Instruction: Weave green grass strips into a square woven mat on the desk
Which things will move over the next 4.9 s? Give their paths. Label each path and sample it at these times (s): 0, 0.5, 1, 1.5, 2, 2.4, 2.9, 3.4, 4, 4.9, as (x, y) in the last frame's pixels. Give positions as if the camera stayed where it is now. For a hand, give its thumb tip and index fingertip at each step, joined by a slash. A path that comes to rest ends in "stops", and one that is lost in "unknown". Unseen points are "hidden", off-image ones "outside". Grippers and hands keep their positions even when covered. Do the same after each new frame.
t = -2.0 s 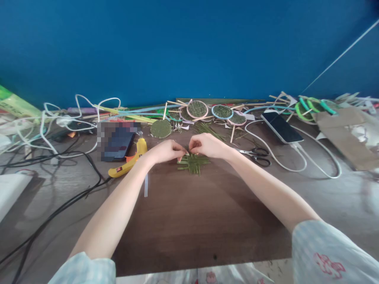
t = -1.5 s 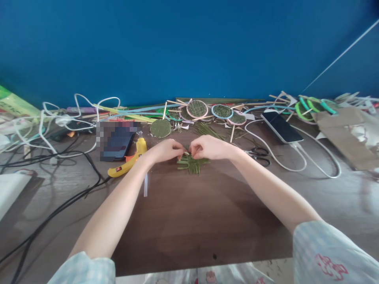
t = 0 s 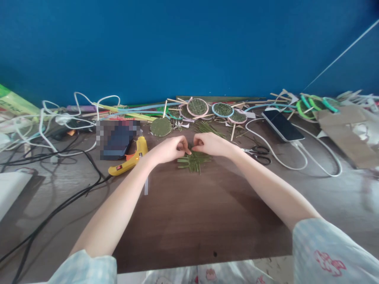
left hand: (182, 154)/(185, 150) (184, 153)/(186, 150) (195, 154)/(191, 154) (189, 150)/(187, 156) (189, 151)/(188, 155) (188, 151)/(187, 157) (189, 149)/(190, 154) (187, 154)/(188, 157) (190, 158)/(191, 148) (189, 157)/(193, 154)
right hand: (194, 150)/(196, 147) (199, 153)/(202, 152) (190, 146)/(194, 149) (196, 142)/(196, 142) (198, 149)/(193, 143) (195, 147)/(195, 146) (196, 157)/(196, 157) (194, 150)/(194, 151) (196, 152)/(201, 151) (203, 155)/(208, 153)

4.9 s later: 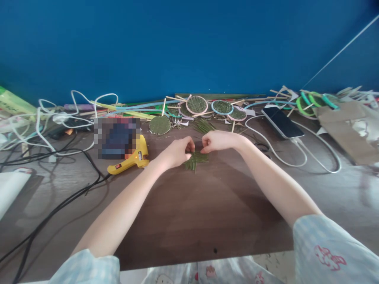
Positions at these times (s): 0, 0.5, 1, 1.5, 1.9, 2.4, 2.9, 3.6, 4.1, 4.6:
left hand: (189, 155)/(192, 152) (196, 151)/(193, 154) (190, 151)/(192, 156) (195, 154)/(194, 152) (190, 151)/(191, 155) stops
right hand: (203, 153)/(207, 151) (193, 148)/(198, 150) (198, 145)/(205, 149) (193, 151)/(194, 153) (201, 140)/(197, 140) (200, 143)/(195, 141) (205, 144)/(193, 142) (199, 145)/(192, 139) (196, 148)/(192, 141) (196, 147)/(195, 146)

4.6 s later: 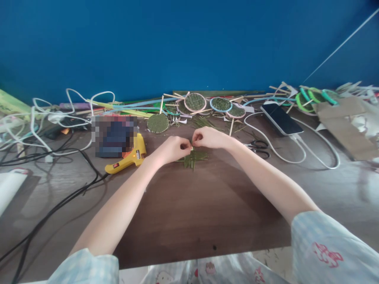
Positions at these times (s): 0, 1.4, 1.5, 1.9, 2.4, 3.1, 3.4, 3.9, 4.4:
left hand: (189, 150)/(191, 153) (192, 144)/(190, 151) (191, 142)/(192, 150) (187, 150)/(194, 151) (184, 148)/(190, 141) (183, 156)/(191, 151) (185, 151)/(187, 146) (184, 151)/(185, 149) (186, 153)/(186, 150)
right hand: (195, 145)/(194, 144) (200, 149)/(199, 148) (200, 150)/(199, 149) (197, 151)/(199, 150) (195, 146)/(194, 143) (199, 138)/(196, 140) (196, 153)/(196, 147) stops

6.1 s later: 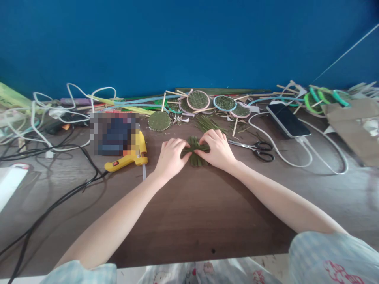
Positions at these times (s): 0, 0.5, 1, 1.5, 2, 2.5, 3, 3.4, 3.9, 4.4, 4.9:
woven green grass mat: (194, 151) (194, 151) (194, 151) (196, 152) (198, 160) stops
single green grass strip: hidden hidden hidden hidden hidden (217, 128) (214, 130) (213, 131) (196, 141) (201, 133) (200, 139)
right hand: (196, 151)/(200, 146) (196, 151)/(199, 147) (197, 151)/(196, 147) (211, 136)/(206, 135) (217, 132)/(214, 130) (218, 125)/(219, 125) (218, 125)/(218, 126) (215, 128)/(215, 129) (203, 143)/(205, 145) (208, 131)/(210, 132) (207, 138)/(209, 140)

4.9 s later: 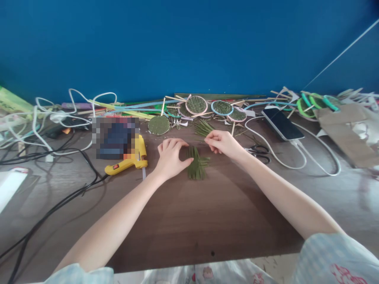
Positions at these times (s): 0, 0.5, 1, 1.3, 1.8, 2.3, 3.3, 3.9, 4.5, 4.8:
single green grass strip: (198, 142) (198, 144) (198, 144) (199, 145) (196, 155) (194, 157) (192, 155) hidden hidden hidden
left hand: (191, 159)/(188, 148) (192, 162)/(187, 148) (192, 161)/(188, 149) (192, 161)/(188, 149) (191, 161)/(187, 147) (192, 161)/(185, 155) (194, 159)/(188, 160) stops
right hand: (205, 141)/(207, 143) (205, 143)/(208, 145) (205, 145)/(207, 146) (206, 145)/(208, 145) (203, 154)/(208, 154) (201, 158)/(206, 157) (193, 154)/(197, 158) (193, 153)/(194, 148) (198, 154)/(201, 154) (198, 155)/(200, 155)

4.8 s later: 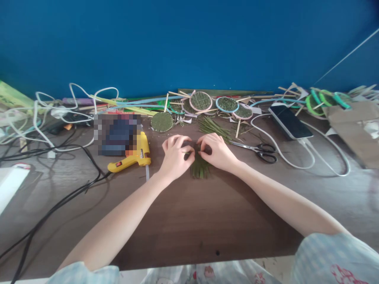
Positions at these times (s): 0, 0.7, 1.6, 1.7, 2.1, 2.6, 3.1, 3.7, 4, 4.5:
left hand: (193, 152)/(193, 156) (193, 152)/(193, 155) (193, 153)/(194, 156) (193, 152)/(193, 156) (193, 152)/(194, 155) (193, 152)/(194, 155) (192, 152)/(194, 155) (193, 158)/(194, 158) stops
right hand: (202, 152)/(205, 153) (202, 149)/(200, 147) (202, 151)/(196, 149) (202, 151)/(196, 149) (202, 151)/(196, 150) (201, 151)/(196, 152) (203, 153)/(195, 147) (201, 159)/(197, 160) (200, 157)/(197, 157) (205, 153)/(195, 144)

